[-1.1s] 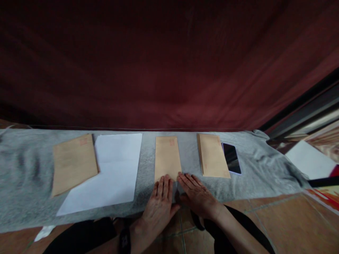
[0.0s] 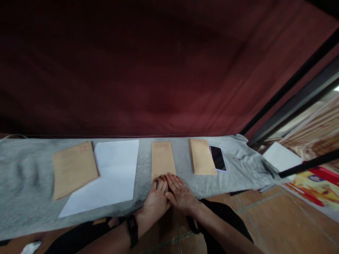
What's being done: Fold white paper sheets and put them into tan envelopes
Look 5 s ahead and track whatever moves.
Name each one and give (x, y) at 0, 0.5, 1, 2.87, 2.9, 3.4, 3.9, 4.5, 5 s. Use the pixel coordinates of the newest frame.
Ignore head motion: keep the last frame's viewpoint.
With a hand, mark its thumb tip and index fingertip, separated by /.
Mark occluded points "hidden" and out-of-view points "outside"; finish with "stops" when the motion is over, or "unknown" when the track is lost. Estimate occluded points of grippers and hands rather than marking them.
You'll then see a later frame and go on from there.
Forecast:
tan envelope: (163, 161) (163, 162) (163, 161) (163, 161) (163, 161) (163, 159) (167, 154) (164, 160) (164, 161)
left hand: (171, 196)/(170, 179) (163, 197)/(156, 181) (153, 191)/(156, 182) (157, 174)/(149, 162) (156, 174)/(149, 162) (162, 177)/(159, 165) (168, 175)/(166, 171) (162, 180)/(157, 167) (157, 178)/(161, 171)
right hand: (167, 194)/(166, 178) (168, 194)/(171, 178) (164, 194)/(161, 180) (166, 187)/(161, 179) (166, 187)/(160, 180) (168, 182)/(164, 173) (173, 168)/(172, 170) (175, 174)/(177, 175) (173, 174)/(175, 179)

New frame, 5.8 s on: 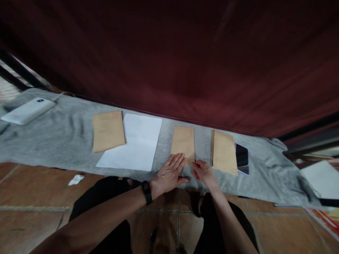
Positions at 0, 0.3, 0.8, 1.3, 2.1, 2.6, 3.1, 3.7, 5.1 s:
tan envelope: (183, 145) (184, 146) (188, 140) (226, 149) stops
white paper sheet: (139, 141) (139, 141) (139, 141) (139, 141) (139, 141) (139, 141) (139, 141) (140, 140) (184, 149)
left hand: (188, 181)/(187, 160) (187, 180)/(181, 158) (179, 166)/(177, 151) (181, 170)/(179, 156) (183, 169)/(182, 156) (183, 169)/(181, 156) (162, 151)/(155, 140) (151, 150)/(150, 146) (179, 157)/(179, 145)
right hand: (190, 163)/(191, 169) (192, 164)/(192, 169) (200, 158)/(201, 160) (238, 165)/(238, 166) (235, 169)/(234, 166) (235, 170)/(234, 166) (219, 161)/(216, 157) (187, 161)/(182, 157) (196, 149)/(198, 141)

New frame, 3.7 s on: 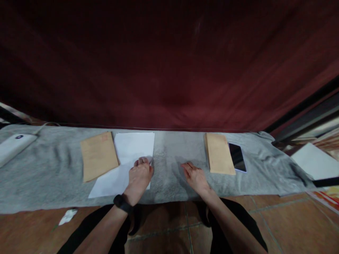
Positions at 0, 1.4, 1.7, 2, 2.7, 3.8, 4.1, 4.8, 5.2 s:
white paper sheet: (135, 159) (179, 160) (180, 158) (179, 159) stops
left hand: (148, 167)/(146, 163) (176, 168)/(175, 156) (179, 172)/(181, 159) (175, 167)/(167, 155) (161, 161)/(162, 153) (161, 159)/(164, 152) (170, 158)/(170, 150) (177, 166)/(169, 153) (174, 167)/(165, 154)
right hand: (186, 171)/(180, 168) (192, 156)/(193, 148) (175, 163)/(173, 155) (182, 163)/(183, 153) (184, 162)/(184, 152) (177, 164)/(177, 154) (177, 163)/(177, 154) (182, 162)/(184, 153) (188, 164)/(191, 154)

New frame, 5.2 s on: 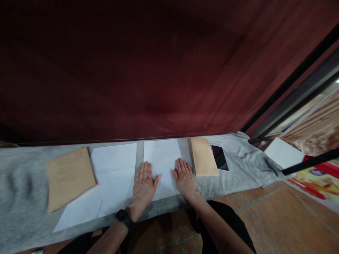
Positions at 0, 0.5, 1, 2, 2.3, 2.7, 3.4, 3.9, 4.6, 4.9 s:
left hand: (160, 177)/(150, 165) (165, 188)/(162, 173) (167, 158)/(168, 150) (161, 169)/(155, 158) (167, 175)/(162, 164) (168, 176)/(162, 164) (167, 176)/(161, 164) (163, 185)/(159, 170) (152, 199)/(162, 182) (152, 184)/(152, 190)
right hand: (174, 172)/(178, 161) (171, 177)/(171, 166) (167, 163)/(166, 154) (172, 160)/(177, 152) (173, 160)/(178, 151) (160, 155)/(160, 147) (168, 161)/(169, 152) (177, 194)/(177, 176) (186, 192)/(175, 179) (183, 182)/(180, 185)

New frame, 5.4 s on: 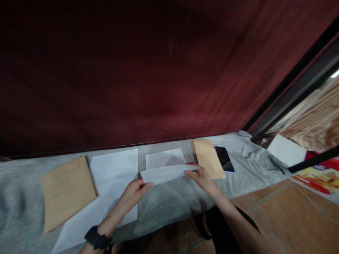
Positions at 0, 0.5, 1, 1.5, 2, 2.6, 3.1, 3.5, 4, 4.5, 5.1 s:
left hand: (153, 184)/(152, 189) (151, 177)/(148, 183) (149, 173)/(148, 180) (148, 173)/(148, 175) (148, 174)/(146, 169) (172, 174)/(169, 162) (165, 172)/(157, 162) (163, 173)/(156, 163) (162, 173)/(157, 163) (164, 172)/(160, 161) (159, 165)/(152, 157)
right hand: (186, 171)/(184, 169) (185, 165)/(187, 161) (185, 165)/(187, 156) (185, 167)/(185, 158) (168, 175)/(168, 164) (171, 174)/(169, 164) (179, 169)/(181, 159) (173, 168)/(173, 158) (169, 162)/(170, 153) (176, 160)/(180, 151) (176, 160)/(179, 152)

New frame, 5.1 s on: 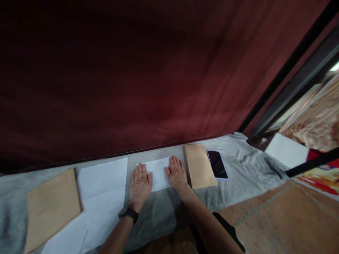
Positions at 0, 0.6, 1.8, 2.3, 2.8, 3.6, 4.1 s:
white paper sheet: (157, 174) (157, 174) (157, 175) (155, 172) (148, 164) (161, 193) (161, 194)
left hand: (149, 175)/(143, 166) (151, 177)/(149, 167) (151, 177)/(146, 167) (159, 180)/(161, 166) (140, 164)/(146, 159) (145, 204)/(160, 198) (142, 202)/(156, 194)
right hand: (167, 169)/(171, 159) (155, 173)/(157, 164) (175, 168)/(174, 167) (174, 159)/(173, 162) (166, 167)/(165, 163) (172, 169)/(168, 166) (158, 189)/(154, 178)

